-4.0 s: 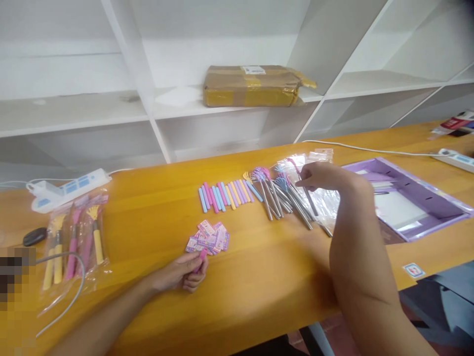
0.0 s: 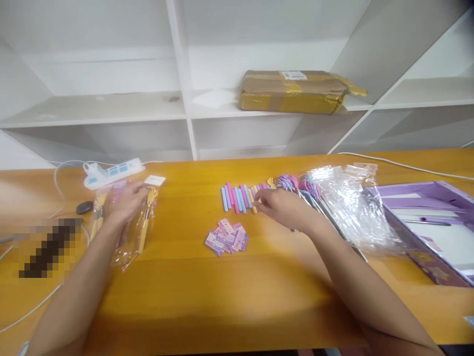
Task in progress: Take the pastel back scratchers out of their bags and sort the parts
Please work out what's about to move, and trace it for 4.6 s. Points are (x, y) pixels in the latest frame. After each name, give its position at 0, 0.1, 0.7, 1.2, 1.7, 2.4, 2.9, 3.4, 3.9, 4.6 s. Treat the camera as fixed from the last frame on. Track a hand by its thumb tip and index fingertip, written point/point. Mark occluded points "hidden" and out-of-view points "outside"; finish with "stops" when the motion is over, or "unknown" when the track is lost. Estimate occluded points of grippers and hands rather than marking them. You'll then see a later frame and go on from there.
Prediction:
yellow claw with metal shaft: hidden hidden (198, 271) (202, 267) (197, 270) (196, 263) (195, 266) (195, 266) (196, 264) (239, 229)
yellow handle grip: hidden hidden (171, 305) (169, 303) (169, 296) (166, 294) (166, 293) (166, 295) (164, 296) (216, 258)
clear plastic bag: hidden hidden (184, 287) (184, 283) (185, 276) (180, 276) (182, 274) (182, 274) (183, 272) (246, 209)
small pink paper label: hidden hidden (213, 239) (214, 242) (219, 239) (219, 241) (225, 224) (225, 229) (229, 227) hidden
right hand: (258, 201)/(260, 206) (255, 202)/(257, 205) (216, 242)/(214, 237) (218, 240)/(209, 234) (224, 229)/(221, 228) (234, 225)/(235, 230) (224, 237)/(218, 233) (223, 235)/(222, 238) (230, 219)/(231, 220) (260, 195)/(256, 198)

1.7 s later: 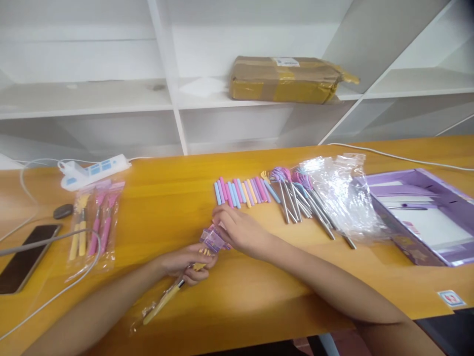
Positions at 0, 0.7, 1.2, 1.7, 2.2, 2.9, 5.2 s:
yellow claw with metal shaft: (190, 274) (189, 267) (188, 270) (188, 270) (189, 268) (233, 227) (228, 239)
yellow handle grip: (161, 305) (157, 302) (158, 301) (158, 303) (156, 305) (211, 259) (208, 260)
clear plastic bag: (176, 284) (172, 284) (173, 283) (173, 283) (174, 281) (240, 209) (345, 192)
small pink paper label: (213, 238) (212, 241) (218, 223) (218, 228) (223, 225) hidden hidden
left hand: (214, 260)/(205, 264) (209, 262)/(218, 262) (211, 249)/(201, 267) (209, 250)/(208, 266) (207, 267)/(221, 270) (205, 283)/(209, 283) (212, 264)/(203, 275)
right hand: (217, 228)/(215, 227) (228, 224)/(229, 229) (217, 236)/(212, 232) (216, 235)/(216, 237) (223, 217)/(225, 218) (254, 192)/(250, 195) (245, 257)/(256, 255)

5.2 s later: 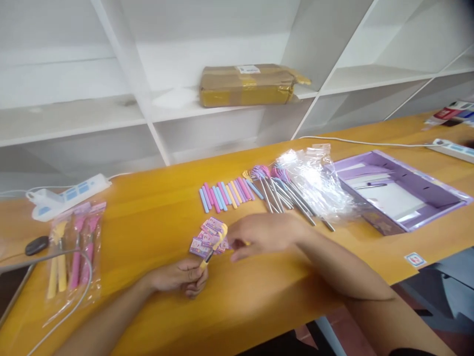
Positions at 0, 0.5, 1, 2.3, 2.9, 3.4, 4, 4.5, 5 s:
yellow claw with metal shaft: (215, 245) (214, 246) (221, 249) (298, 186) (296, 190) stops
yellow handle grip: (201, 270) (194, 276) hidden (195, 254) (192, 273) (205, 241) (236, 189) stops
clear plastic bag: (90, 252) (90, 252) (90, 252) (90, 252) (90, 252) (90, 252) (90, 252) (93, 263) (113, 272)
left hand: (202, 273)/(197, 286) (201, 264)/(192, 282) (203, 265)/(189, 280) (196, 254)/(192, 268) (199, 274)/(212, 261) (198, 275)/(214, 265) (199, 277)/(213, 275) (112, 214)/(100, 209) unknown
right hand: (232, 261)/(243, 256) (195, 263)/(216, 260) (204, 264)/(227, 260) (289, 181)/(294, 182) (213, 259)/(200, 256) (224, 230)/(227, 233) (240, 189)/(248, 194) (235, 190)/(246, 194) (225, 199)/(231, 200)

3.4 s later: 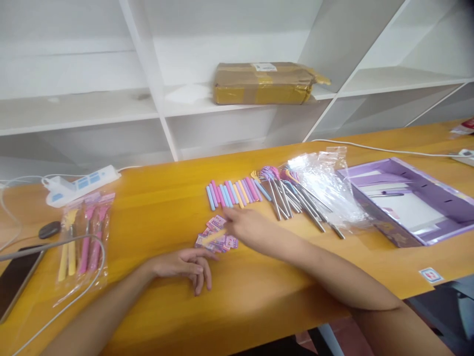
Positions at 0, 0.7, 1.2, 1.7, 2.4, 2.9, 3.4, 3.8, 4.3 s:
yellow handle grip: (213, 237) (245, 188) stops
pink claw with metal shaft: (101, 216) (101, 216) hidden hidden (183, 266) (185, 260) (184, 271) (213, 238) (224, 227)
pink handle grip: (95, 251) (95, 251) hidden hidden (154, 304) (153, 305) (152, 307) (198, 266) (203, 255)
clear plastic bag: (98, 239) (98, 239) (101, 250) (120, 260) (169, 286) (170, 281) (169, 286) (213, 236) (222, 231)
small pink paper label: (107, 197) (107, 197) hidden hidden (207, 234) (208, 231) (217, 220) hidden hidden
left hand: (203, 271)/(218, 263) (204, 273)/(217, 272) (120, 205)/(109, 199) unknown
right hand: (231, 229)/(233, 232) (248, 189)/(256, 194) (243, 189)/(253, 195) (233, 198)/(239, 199) (211, 220)/(211, 213) (212, 222)/(215, 226) (202, 243)/(205, 237) (239, 186)/(237, 190) (236, 200)/(232, 214)

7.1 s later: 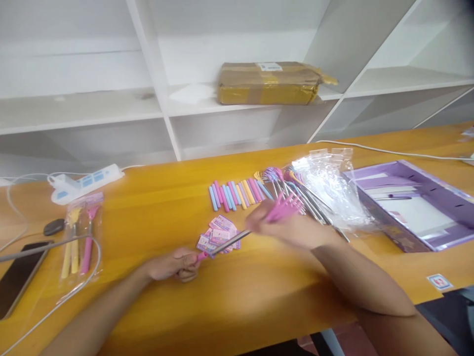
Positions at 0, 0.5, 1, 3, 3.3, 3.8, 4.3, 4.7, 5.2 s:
pink claw with metal shaft: (256, 226) (342, 153) (286, 194) stops
pink handle grip: (200, 258) (197, 241) (196, 236) hidden hidden hidden hidden hidden hidden
pink claw with metal shaft: (91, 217) (91, 217) (91, 217) (118, 218) (177, 261) (193, 268) (196, 268) (198, 269) (186, 267)
pink handle grip: (86, 255) (86, 255) (86, 255) (130, 252) (172, 311) (178, 330) (175, 337) (172, 330) (161, 325)
clear plastic bag: (90, 239) (90, 239) (90, 239) (128, 242) (174, 291) (187, 291) (188, 297) (188, 296) (178, 290)
small pink paper label: (95, 198) (95, 198) (95, 198) hidden hidden (201, 233) (206, 235) (209, 237) (224, 222)
left hand: (198, 257)/(186, 268) (196, 238)/(185, 254) (198, 235)/(193, 249) (126, 214)/(120, 204) (178, 247)/(192, 219) (199, 243)/(197, 227) (210, 257)/(211, 240) (210, 260)/(215, 242) (204, 259)/(209, 242)
right hand: (252, 222)/(278, 229) (327, 164)/(352, 170) (274, 185)/(278, 189) (238, 193)/(240, 189) (209, 231)/(207, 211) (203, 243)/(219, 235) (204, 243)/(202, 227) (217, 225)/(211, 226) (221, 211)/(223, 218)

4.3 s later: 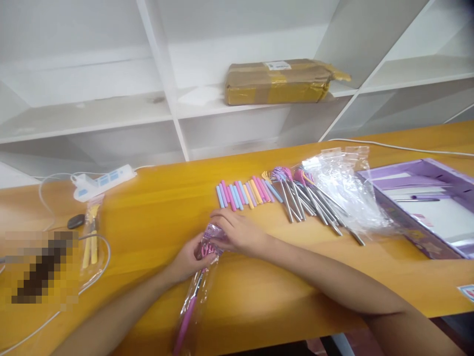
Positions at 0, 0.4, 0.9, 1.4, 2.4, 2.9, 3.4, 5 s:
pink claw with metal shaft: (204, 263) (205, 264) (194, 262) (218, 244) (224, 237) (227, 228) (232, 233) hidden
pink handle grip: (184, 326) (181, 319) (171, 314) (199, 280) (209, 256) (208, 257) hidden (215, 285)
clear plastic bag: (196, 291) (195, 291) (186, 285) (212, 251) (343, 152) (340, 185) stops
small pink paper label: (213, 232) (216, 234) (231, 221) (236, 229) (236, 229) (236, 229) hidden hidden
left hand: (217, 253)/(218, 238) (217, 257)/(222, 240) (211, 255)/(216, 240) (211, 272)/(220, 263) (214, 263)/(220, 265) (214, 251)/(220, 261) (214, 256)/(210, 266) (221, 279)/(204, 287)
right hand: (211, 240)/(209, 225) (223, 223)/(218, 224) (227, 210)/(230, 217) (226, 208)/(222, 213) (340, 131)/(340, 119) (357, 147)/(370, 134) (207, 257)/(220, 262) unknown

